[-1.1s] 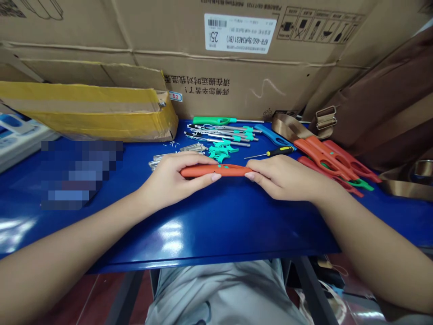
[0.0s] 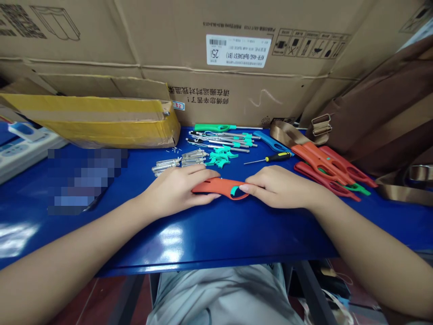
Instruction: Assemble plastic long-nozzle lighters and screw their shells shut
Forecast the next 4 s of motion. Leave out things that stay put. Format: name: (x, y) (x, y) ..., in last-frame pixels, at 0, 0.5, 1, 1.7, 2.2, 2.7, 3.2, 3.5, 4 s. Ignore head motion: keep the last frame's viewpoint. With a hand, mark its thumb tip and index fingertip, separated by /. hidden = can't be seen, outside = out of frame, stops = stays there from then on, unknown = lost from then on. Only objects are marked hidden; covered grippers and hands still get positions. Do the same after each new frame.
orange long-nozzle lighter: (229, 188) (228, 181) (224, 167) (228, 175) (227, 176) (230, 177) (234, 179) (235, 181) (238, 190)
left hand: (217, 196)/(216, 180) (220, 189)/(204, 196) (214, 169)/(194, 189) (215, 179)/(206, 186) (218, 176)/(198, 195) (219, 180)/(212, 190) (216, 184)/(223, 172) (217, 185)/(220, 171) (213, 193)/(219, 184)
right hand: (239, 189)/(256, 199) (240, 185)/(250, 188) (282, 165)/(278, 161) (252, 180)/(261, 187) (249, 182)/(260, 187) (252, 182)/(256, 185) (254, 184)/(253, 185) (256, 185)/(264, 188) (256, 175)/(256, 179)

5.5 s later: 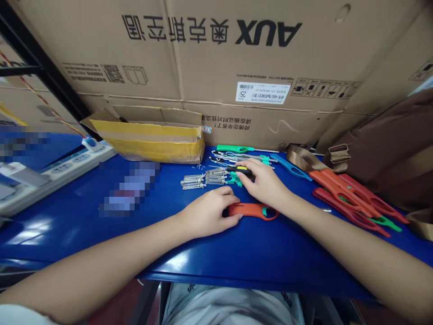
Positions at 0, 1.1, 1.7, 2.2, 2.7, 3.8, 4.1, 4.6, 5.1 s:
orange long-nozzle lighter: (257, 211) (266, 211) (266, 210) (266, 210) (266, 210) (264, 214) stops
black and yellow screwdriver: (240, 169) (285, 173) (284, 177) (284, 180) (285, 181) (282, 186) (277, 190) (275, 195) (275, 196)
left hand: (240, 217)/(241, 210) (251, 214)/(248, 201) (245, 201)/(246, 201) (245, 204)/(247, 205) (244, 205)/(247, 206) (245, 227)/(252, 214) (248, 232)/(252, 216) stops
right hand: (239, 172)/(234, 167) (288, 156)/(287, 167) (290, 160)/(284, 171) (293, 158)/(285, 173) (292, 161)/(289, 174) (279, 177)/(280, 171) (274, 184)/(274, 175) (270, 194)/(271, 184) (270, 195)/(271, 184)

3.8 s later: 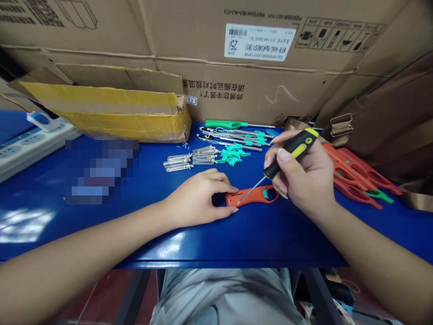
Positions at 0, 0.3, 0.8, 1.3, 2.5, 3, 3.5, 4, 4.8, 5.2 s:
black and yellow screwdriver: (281, 161) (276, 165) (274, 171) (274, 172) (272, 170) (270, 169) (270, 174) (276, 182) (275, 180) (272, 172)
right hand: (277, 149)/(278, 143) (271, 158)/(271, 149) (264, 172)/(266, 159) (265, 173)/(266, 160) (260, 178)/(272, 140) (269, 177)/(269, 141) (262, 188)/(273, 141) (254, 194)/(271, 162) (259, 190)/(273, 158) (263, 181)/(273, 148)

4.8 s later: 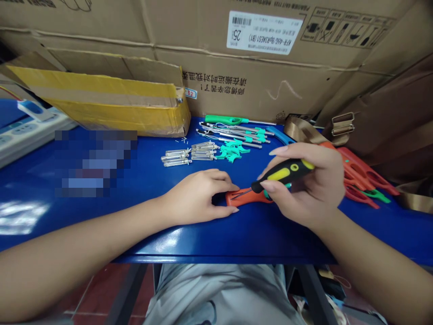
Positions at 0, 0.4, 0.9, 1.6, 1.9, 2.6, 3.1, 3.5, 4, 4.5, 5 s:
black and yellow screwdriver: (275, 176) (272, 168) (277, 167) (273, 170) (273, 172) (275, 176) (272, 175) (272, 175) (270, 174) (269, 177) (268, 179)
right hand: (259, 186)/(275, 153) (263, 177)/(275, 143) (258, 174)/(276, 149) (270, 179)/(280, 131) (272, 186)/(287, 133) (254, 189)/(272, 154) (275, 187)/(273, 147) (272, 189)/(274, 150) (283, 183)/(281, 137) (274, 187)/(273, 152) (262, 192)/(270, 159)

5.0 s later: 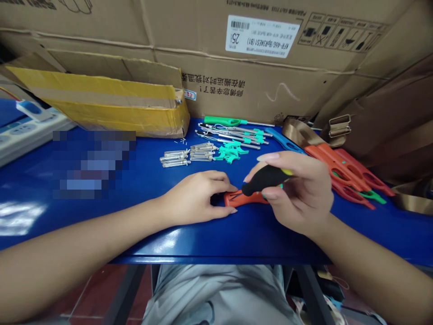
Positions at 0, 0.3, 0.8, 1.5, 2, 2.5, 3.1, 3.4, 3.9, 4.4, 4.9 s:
black and yellow screwdriver: (264, 180) (267, 179) (266, 174) (268, 172) (271, 173) (266, 172) (268, 179) (269, 176) (267, 179) (264, 174) (261, 174)
right hand: (259, 193)/(266, 160) (280, 190)/(272, 152) (267, 187)/(270, 150) (277, 181)/(272, 140) (276, 181)/(273, 142) (261, 184)/(263, 143) (260, 195)/(271, 158) (261, 189)/(269, 155) (262, 189)/(262, 157) (268, 188)/(264, 142) (266, 187)/(262, 151)

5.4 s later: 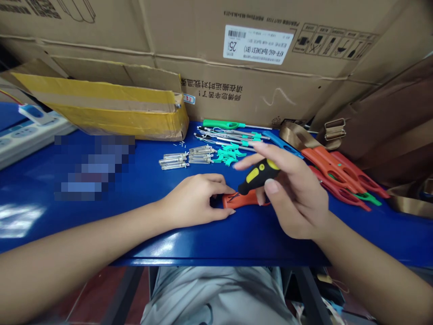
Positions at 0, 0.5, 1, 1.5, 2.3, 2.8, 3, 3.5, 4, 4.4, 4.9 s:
orange long-nozzle lighter: (252, 199) (237, 202) (251, 199) (244, 192) (235, 136) (221, 119) (220, 119) (228, 120) stops
black and yellow screwdriver: (258, 176) (256, 188) (265, 177) (267, 174) (257, 141) (234, 118) (234, 121) (239, 154) (258, 153) (268, 155) (268, 155)
orange lighter shell half: (333, 171) (333, 171) (333, 171) (333, 171) (333, 171) (333, 171) (333, 171) (333, 171) (333, 171) (336, 160) (338, 153)
left hand: (232, 210)/(236, 200) (231, 210)/(233, 203) (229, 209)/(236, 200) (211, 191)/(217, 187) (215, 168)/(211, 143) (215, 183)/(223, 166) (215, 186)/(225, 170) (215, 185)/(222, 187) (217, 182)/(222, 186) stops
right hand: (265, 186)/(253, 150) (242, 204)/(242, 178) (257, 191)/(266, 150) (261, 155)/(247, 154) (241, 150)/(244, 140) (226, 126)/(227, 119) (225, 124)/(229, 122) (236, 156)/(233, 151) (262, 156)/(254, 150) (302, 153)/(294, 143) (310, 157)/(318, 159)

